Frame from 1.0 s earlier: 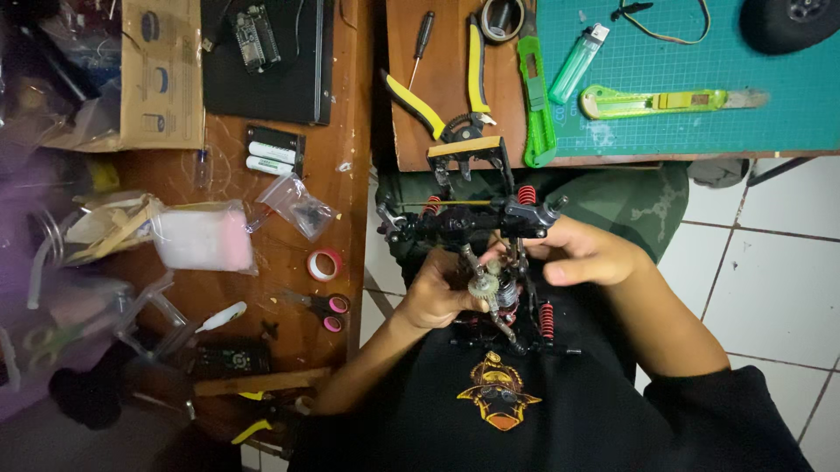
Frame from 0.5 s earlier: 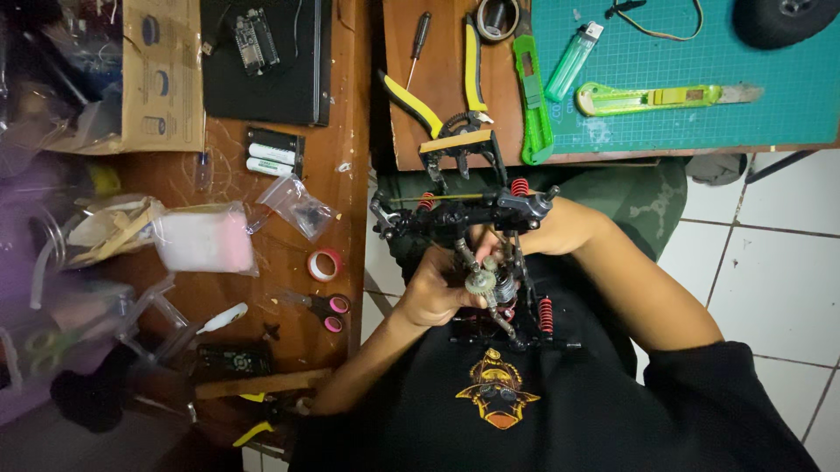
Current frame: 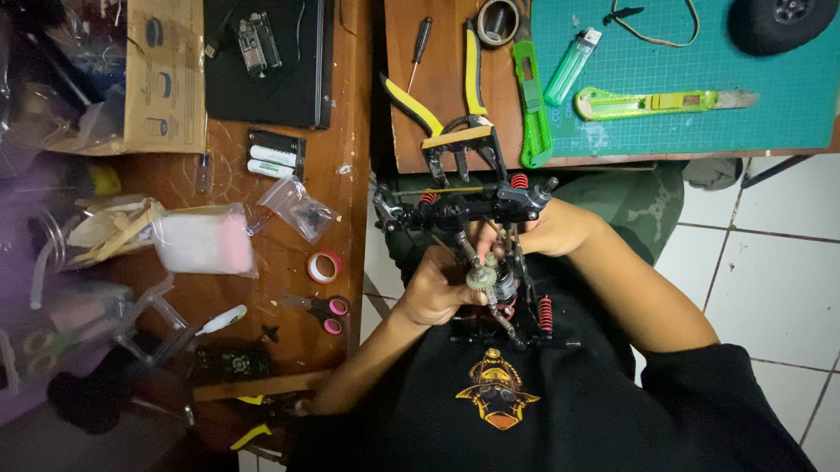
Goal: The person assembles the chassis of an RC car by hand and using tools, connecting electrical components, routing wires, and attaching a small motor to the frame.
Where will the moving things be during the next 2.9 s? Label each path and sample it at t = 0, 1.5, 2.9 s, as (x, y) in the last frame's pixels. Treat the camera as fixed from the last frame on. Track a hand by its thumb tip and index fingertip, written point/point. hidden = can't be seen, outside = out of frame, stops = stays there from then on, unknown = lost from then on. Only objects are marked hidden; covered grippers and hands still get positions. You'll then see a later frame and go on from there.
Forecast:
black RC car chassis with red springs: (478, 241) (471, 248) (555, 453)
left hand: (481, 301)/(490, 261) (474, 299)/(482, 271) (488, 401)/(507, 388)
right hand: (491, 257)/(481, 258) (523, 263)/(498, 245) (562, 385)/(552, 357)

